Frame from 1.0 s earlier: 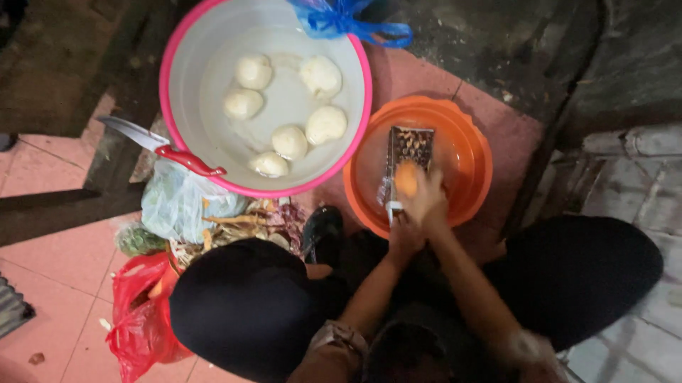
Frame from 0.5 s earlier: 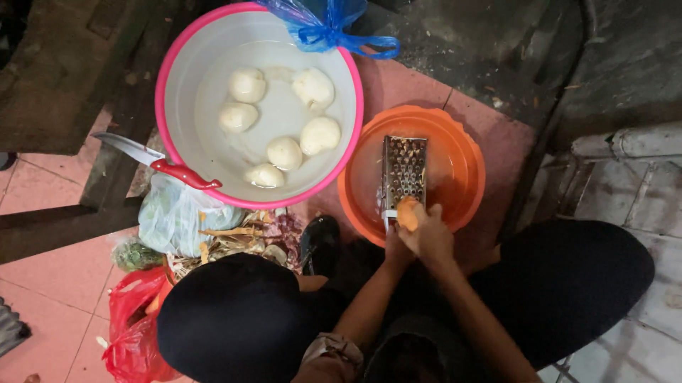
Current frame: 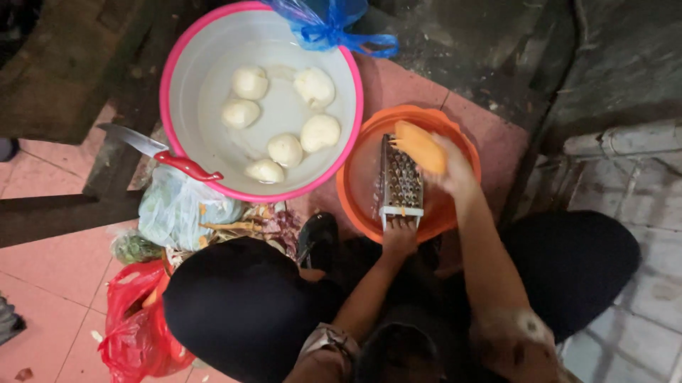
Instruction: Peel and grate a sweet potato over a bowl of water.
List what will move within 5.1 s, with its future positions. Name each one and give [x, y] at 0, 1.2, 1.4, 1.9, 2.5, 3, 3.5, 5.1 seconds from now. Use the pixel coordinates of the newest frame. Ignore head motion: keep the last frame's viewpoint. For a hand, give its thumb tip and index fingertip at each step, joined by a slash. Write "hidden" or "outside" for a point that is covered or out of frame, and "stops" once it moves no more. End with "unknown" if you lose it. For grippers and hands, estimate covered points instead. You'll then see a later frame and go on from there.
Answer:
peeled orange sweet potato: [420, 148] [450, 175] [419, 209] [413, 155] [402, 146] [400, 140] [403, 207] [395, 191]
left hand: [409, 227]/[408, 230] [409, 229]/[406, 228] [412, 231]/[407, 228] [416, 235]/[411, 233] [408, 234]/[404, 234] [410, 227]/[408, 226] [409, 242]/[403, 227] [410, 247]/[403, 240]
right hand: [427, 133]/[425, 143] [450, 188]/[460, 167] [411, 220]/[426, 200] [406, 166]/[418, 149] [395, 158]/[407, 140] [395, 150]/[407, 131] [395, 220]/[410, 204] [392, 201]/[402, 183]

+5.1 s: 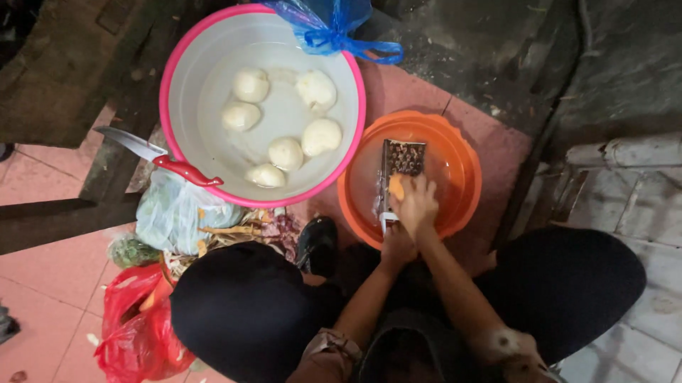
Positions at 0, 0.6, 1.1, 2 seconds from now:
peeled orange sweet potato: [399, 187] [404, 193] [409, 209] [403, 136]
left hand: [414, 242]/[406, 235] [418, 245]/[411, 238] [415, 238]/[410, 229] [412, 228]/[409, 229]
right hand: [395, 197]/[405, 179] [400, 205]/[410, 186] [402, 218]/[415, 205] [399, 145]/[412, 133]

